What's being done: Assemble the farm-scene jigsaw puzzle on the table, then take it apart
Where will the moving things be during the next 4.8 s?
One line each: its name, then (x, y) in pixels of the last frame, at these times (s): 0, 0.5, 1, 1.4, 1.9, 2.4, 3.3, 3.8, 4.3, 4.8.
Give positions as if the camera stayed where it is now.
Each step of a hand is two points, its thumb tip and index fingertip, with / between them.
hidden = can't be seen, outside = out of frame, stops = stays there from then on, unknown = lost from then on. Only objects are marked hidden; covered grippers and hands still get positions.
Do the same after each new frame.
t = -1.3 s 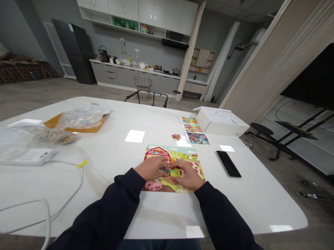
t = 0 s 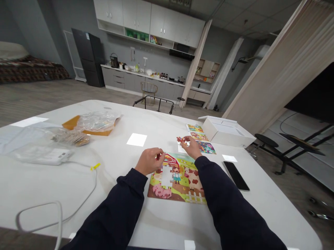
red barn puzzle piece: (181, 140) (165, 167) (166, 168) (165, 168) (165, 167) (166, 168) (166, 168) (166, 168) hidden hidden
yellow-green puzzle piece: hidden (184, 145) (184, 145) (184, 145) (184, 145) (184, 145) (183, 145) (185, 140) (166, 177) (166, 177)
left hand: (164, 154)/(162, 160) (161, 164)/(160, 164) (163, 169)/(163, 166) (162, 168)/(162, 166) (162, 168)/(162, 166) (162, 168)/(163, 166) (162, 160)/(162, 161) (162, 160)/(162, 161) (162, 162)/(164, 163) (166, 176)/(168, 171)
right hand: (182, 145)/(182, 141) (171, 173)/(167, 167) (170, 176)/(167, 170) (170, 175)/(167, 170) (170, 175)/(167, 171) (170, 175)/(166, 171) (184, 148)/(184, 142) (185, 144)/(188, 139) (174, 183)/(169, 176) (171, 185)/(167, 180)

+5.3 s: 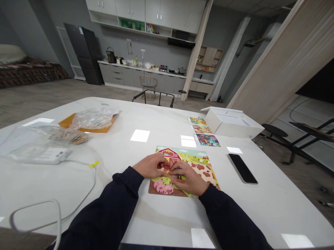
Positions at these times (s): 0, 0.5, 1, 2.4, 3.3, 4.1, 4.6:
small stack of puzzle pieces: hidden hidden (160, 151) (160, 151) (160, 149) (158, 155) (159, 159)
pale blue corner puzzle piece: hidden hidden (208, 153) (201, 153) (198, 154) (204, 155) (200, 161)
left hand: (167, 175)/(168, 168) (167, 177)/(168, 167) (160, 154)/(159, 147) (148, 146)/(149, 144) (154, 151)/(154, 145) (153, 156)/(154, 150) (152, 159)/(154, 153)
right hand: (171, 181)/(167, 177) (171, 180)/(167, 177) (209, 153)/(207, 150) (199, 152)/(198, 149) (196, 156)/(199, 151) (203, 155)/(205, 152) (199, 164)/(199, 156)

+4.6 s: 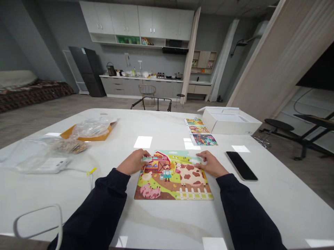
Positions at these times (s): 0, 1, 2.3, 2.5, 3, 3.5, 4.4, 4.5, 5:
small stack of puzzle pieces: (147, 159) (144, 158) (150, 168) (151, 166) (193, 179) (194, 180) (193, 184) (193, 184) (194, 169)
pale blue corner puzzle piece: (197, 160) (202, 157) (200, 165) (200, 164) (199, 163) (201, 166) (202, 165) (201, 164) (199, 160)
left hand: (147, 162)/(150, 156) (148, 164)/(147, 156) (147, 173)/(148, 162) (151, 171)/(151, 163) (192, 187)/(194, 176) (191, 188)/(195, 174) (189, 193)/(193, 181) (189, 193)/(193, 181) (196, 176)/(193, 165)
right hand: (195, 164)/(196, 155) (197, 162)/(200, 158) (195, 172)/(195, 164) (195, 171)/(195, 163) (197, 169)/(195, 160) (197, 172)/(199, 165) (197, 173)/(198, 165) (197, 171)/(198, 164) (196, 164)/(192, 157)

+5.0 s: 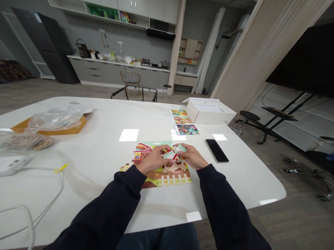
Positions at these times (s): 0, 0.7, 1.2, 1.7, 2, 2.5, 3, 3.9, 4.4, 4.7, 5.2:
small stack of puzzle pieces: (171, 156) (161, 146) (120, 172) (123, 169) (123, 168) (119, 166) (120, 179) (121, 174) (121, 176) (120, 173) (171, 171)
left hand: (176, 163)/(174, 153) (165, 149)/(166, 146) (123, 176)/(126, 167) (126, 177)/(127, 161) (126, 176)/(128, 163) (125, 171)/(124, 163) (123, 185)/(126, 174) (127, 181)/(128, 169) (129, 182)/(127, 174) (130, 178)/(128, 169) (180, 181)/(177, 170)
right hand: (177, 152)/(174, 146) (179, 150)/(176, 141) (181, 174)/(183, 163) (182, 171)/(183, 159) (181, 166)/(182, 161) (178, 168)/(181, 163) (179, 166)/(179, 160) (178, 167)/(175, 160) (179, 165)/(177, 158) stops

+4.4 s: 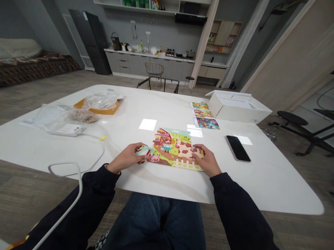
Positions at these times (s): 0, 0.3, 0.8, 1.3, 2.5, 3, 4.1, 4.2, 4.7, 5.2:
small stack of puzzle pieces: (145, 151) (144, 148) (187, 157) (186, 151) (181, 148) (158, 150) (158, 151) (158, 151) (159, 149) (159, 148)
left hand: (151, 157)/(149, 151) (152, 153)/(151, 147) (196, 165)/(192, 157) (194, 157)/(192, 148) (187, 153)/(184, 143) (163, 155)/(163, 145) (163, 157)/(165, 147) (163, 156)/(166, 148) (164, 152)/(166, 143) (164, 151)/(167, 144)
right hand: (194, 154)/(193, 147) (195, 153)/(194, 146) (197, 155)/(195, 146) (196, 149)/(196, 146) (197, 155)/(198, 148) (187, 169)/(187, 159) (190, 157)/(188, 157) (189, 156)/(187, 155) (178, 164)/(180, 147) (177, 163)/(174, 157)

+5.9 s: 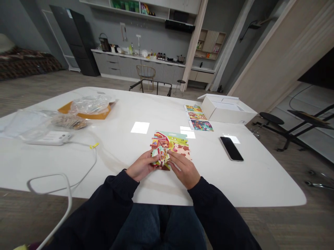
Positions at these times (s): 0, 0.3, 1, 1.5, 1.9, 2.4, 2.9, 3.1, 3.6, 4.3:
small stack of puzzle pieces: (159, 154) (150, 149) (157, 155) (143, 146) (145, 150) (152, 152) (139, 127) stops
left hand: (163, 155)/(164, 149) (156, 148)/(156, 144) (159, 153)/(161, 153) (146, 144)/(147, 140) (146, 146)/(149, 147) (153, 150)/(156, 147) (143, 125)/(139, 126) (142, 124)/(139, 123) (146, 123)/(146, 119) (159, 135)/(164, 130)
right hand: (171, 164)/(167, 153) (162, 173)/(164, 156) (171, 159)/(164, 152) (151, 170)/(152, 160) (160, 160)/(155, 157) (165, 157)/(161, 143) (175, 137)/(174, 131) (178, 135)/(178, 129) (179, 136)/(178, 133) (170, 136)/(171, 132)

